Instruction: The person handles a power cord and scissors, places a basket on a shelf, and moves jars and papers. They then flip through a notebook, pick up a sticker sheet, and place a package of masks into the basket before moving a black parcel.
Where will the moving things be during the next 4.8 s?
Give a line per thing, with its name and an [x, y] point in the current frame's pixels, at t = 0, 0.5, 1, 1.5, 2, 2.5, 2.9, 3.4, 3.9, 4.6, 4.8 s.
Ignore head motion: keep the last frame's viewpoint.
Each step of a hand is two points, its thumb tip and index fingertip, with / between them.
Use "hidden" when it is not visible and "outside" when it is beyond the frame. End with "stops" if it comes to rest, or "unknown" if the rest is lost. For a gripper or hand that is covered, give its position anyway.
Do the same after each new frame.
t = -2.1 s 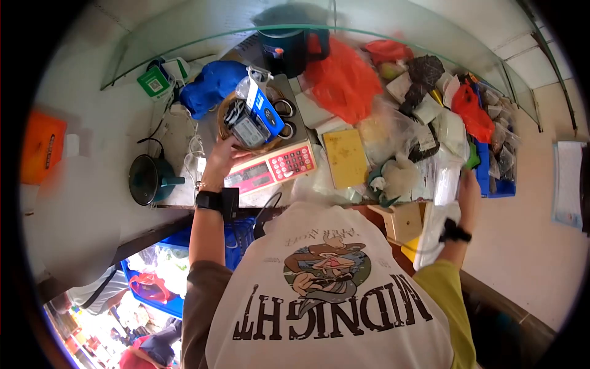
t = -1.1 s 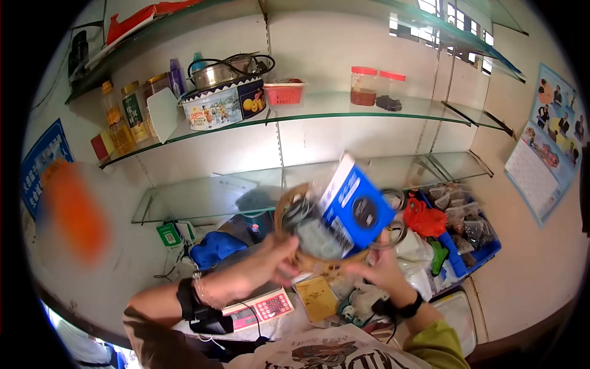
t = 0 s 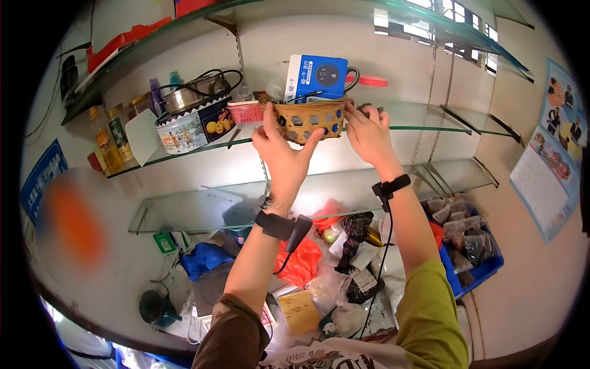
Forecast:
woven basket holding a blue box: [310, 118] [314, 103] [311, 99] [314, 99] [315, 98] [305, 100] stops
red-lidded jar with dark contents: [372, 94] [372, 94] [353, 92] [354, 92] [354, 92] [354, 92] [354, 92] [354, 92] [354, 90] [352, 85] [350, 85]
red-lidded jar with reddish-brown contents: [348, 92] [348, 92] hidden hidden hidden hidden hidden hidden [368, 87] [377, 89] [370, 88]
left hand: [321, 131]/[267, 108] [322, 110]/[288, 86] [317, 109]/[304, 92] [315, 102]/[308, 84] [316, 107]/[311, 84] [325, 136]/[323, 107] [366, 123]/[364, 100] [372, 116]/[365, 98] [363, 111]/[353, 98] [365, 109]/[352, 100] [365, 106]/[351, 102]
right hand: [347, 122]/[345, 108] [376, 116]/[391, 99] [355, 116]/[365, 104] [361, 107]/[376, 93] [424, 164]/[426, 144] unknown

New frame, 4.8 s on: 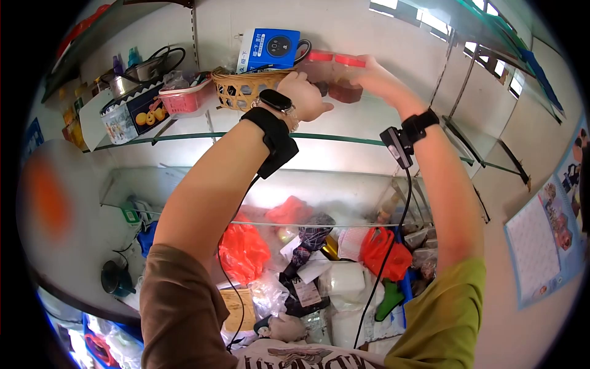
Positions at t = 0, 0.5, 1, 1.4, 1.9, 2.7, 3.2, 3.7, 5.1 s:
yellow notebook: [238, 309] [238, 309] [238, 309] [238, 307] [239, 300] [195, 306] [160, 304] [163, 302] [148, 279]
white receipt pad: hidden hidden hidden hidden hidden [209, 303] [229, 303] [229, 305] [146, 303]
left hand: [328, 102]/[312, 94] [268, 153]/[267, 141] [188, 347]/[185, 342] [204, 350]/[203, 345] [173, 342]/[173, 337] [177, 305]/[180, 299] [141, 298]/[138, 289] [147, 293]/[152, 291] [142, 297]/[141, 291]
right hand: [353, 78]/[357, 58] [399, 87]/[385, 74] [296, 314]/[297, 307] [228, 322]/[235, 306] [232, 313]/[239, 303] [204, 322]/[202, 316] [235, 300]/[245, 297] [239, 299]/[246, 292] [158, 293]/[157, 282]

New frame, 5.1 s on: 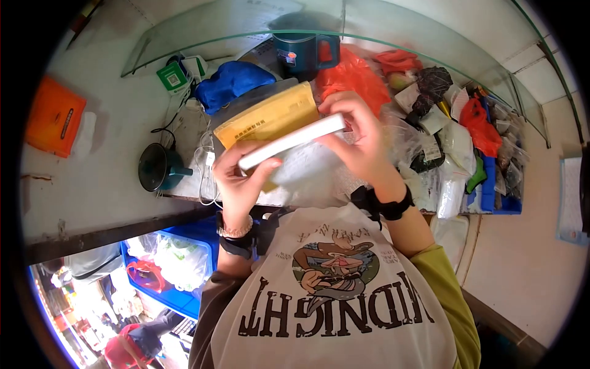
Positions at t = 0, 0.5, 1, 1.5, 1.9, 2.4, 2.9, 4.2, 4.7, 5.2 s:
yellow notebook: [265, 122] [279, 105] [201, 161] [215, 163] [201, 165] [210, 161] hidden hidden hidden hidden
white receipt pad: [300, 159] [298, 151] [242, 203] [241, 211] [229, 216] [237, 211] [259, 190] [286, 161] [396, 112] [411, 123]
pink label sticker sheets: [334, 117] [334, 117] [334, 117] [343, 170] [392, 124] [388, 132] [333, 138] hidden hidden hidden
left hand: [271, 155]/[262, 145] [281, 145]/[243, 117] [207, 174]/[217, 160] [221, 171]/[236, 158] [207, 177]/[220, 161] [212, 175]/[223, 160] [227, 157]/[240, 139] [258, 139]/[257, 114] [288, 145]/[276, 115] [321, 175]/[324, 142]
right hand: [321, 133]/[331, 109] [314, 118]/[325, 94] [358, 152]/[364, 146] [346, 163]/[358, 153] [395, 127]/[398, 115] [397, 119]/[397, 119] [341, 132]/[340, 117] [308, 156]/[311, 114] [411, 114]/[420, 80] [422, 128]/[428, 103]

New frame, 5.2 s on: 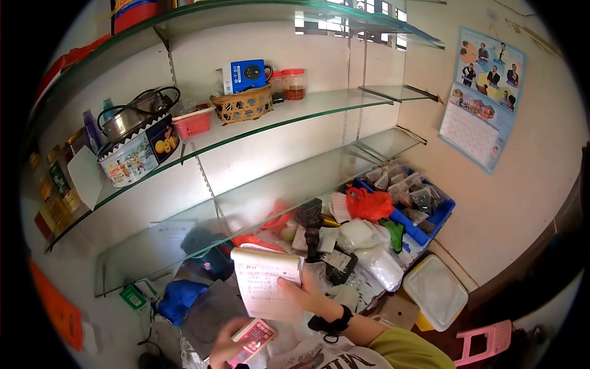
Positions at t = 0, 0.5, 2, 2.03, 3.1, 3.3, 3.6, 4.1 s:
white receipt pad: [269, 284] [307, 260] [338, 95] [338, 95] hidden hidden hidden hidden
stack of clear zip bags: [328, 239] [328, 239] [328, 239] [328, 239] [328, 239] [327, 236] [325, 232] [323, 253]
left hand: [254, 335]/[246, 317] [293, 283]/[287, 263] [303, 132]/[307, 128] [299, 135]/[303, 130] [246, 315]/[247, 311] [253, 315]/[254, 310] [261, 314]/[261, 310] [323, 286]/[318, 265]
right hand: [278, 281]/[277, 261] [321, 240]/[322, 221] [358, 98]/[350, 91] [357, 98]/[350, 90] [333, 245]/[337, 245] [325, 242]/[332, 244] [327, 230]/[328, 231] [329, 258]/[326, 249]

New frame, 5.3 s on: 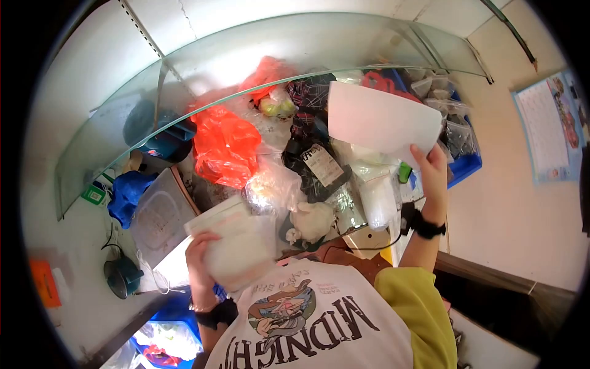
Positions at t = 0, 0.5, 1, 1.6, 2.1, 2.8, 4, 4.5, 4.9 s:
pink label sticker sheets: [383, 120] [241, 245] [223, 241] [202, 298] [180, 290] [172, 282] [218, 250] [225, 234] [224, 226]
stack of clear zip bags: [232, 242] [270, 326] [250, 348] [230, 320] [222, 306] [203, 273] [301, 307] hidden hidden
left hand: [202, 244]/[216, 238] [212, 246]/[236, 224] [228, 254]/[226, 228] [170, 284]/[187, 269] [160, 290]/[161, 279] [152, 286]/[154, 276] [175, 246]/[177, 218] [186, 228]/[187, 204] [188, 220]/[194, 198]
right hand: [411, 144]/[407, 136] [290, 286]/[256, 275] [271, 263]/[286, 207] [222, 300]/[212, 261] [269, 205]/[282, 177] [322, 176]/[323, 164] unknown

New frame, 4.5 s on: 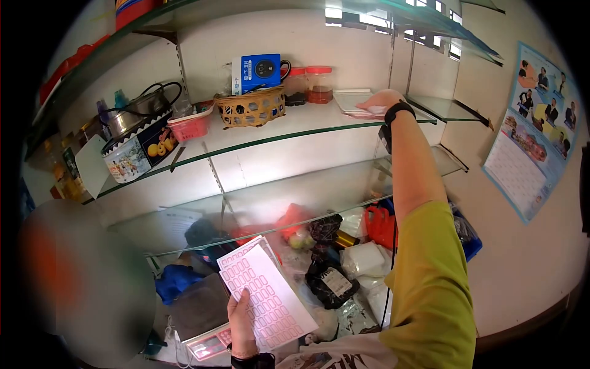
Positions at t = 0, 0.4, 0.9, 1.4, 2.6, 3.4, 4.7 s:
white receipt pad: [358, 102] [357, 100] [364, 104] [364, 101] [302, 320] [236, 350] [229, 357]
pink label sticker sheets: [266, 295] [266, 291] [271, 298] [268, 304] [240, 331] [221, 314] [220, 323]
left hand: [243, 289]/[245, 279] [245, 285]/[250, 276] [250, 291]/[255, 283] [247, 296]/[253, 287] [221, 325]/[227, 316] [224, 347]/[223, 335] [205, 326]/[228, 323]
right hand: [358, 103]/[374, 103] [355, 104]/[373, 103] [361, 107]/[377, 104] [373, 107]/[377, 100] [312, 318]/[298, 304] [250, 338]/[251, 316] [219, 335]/[211, 320]

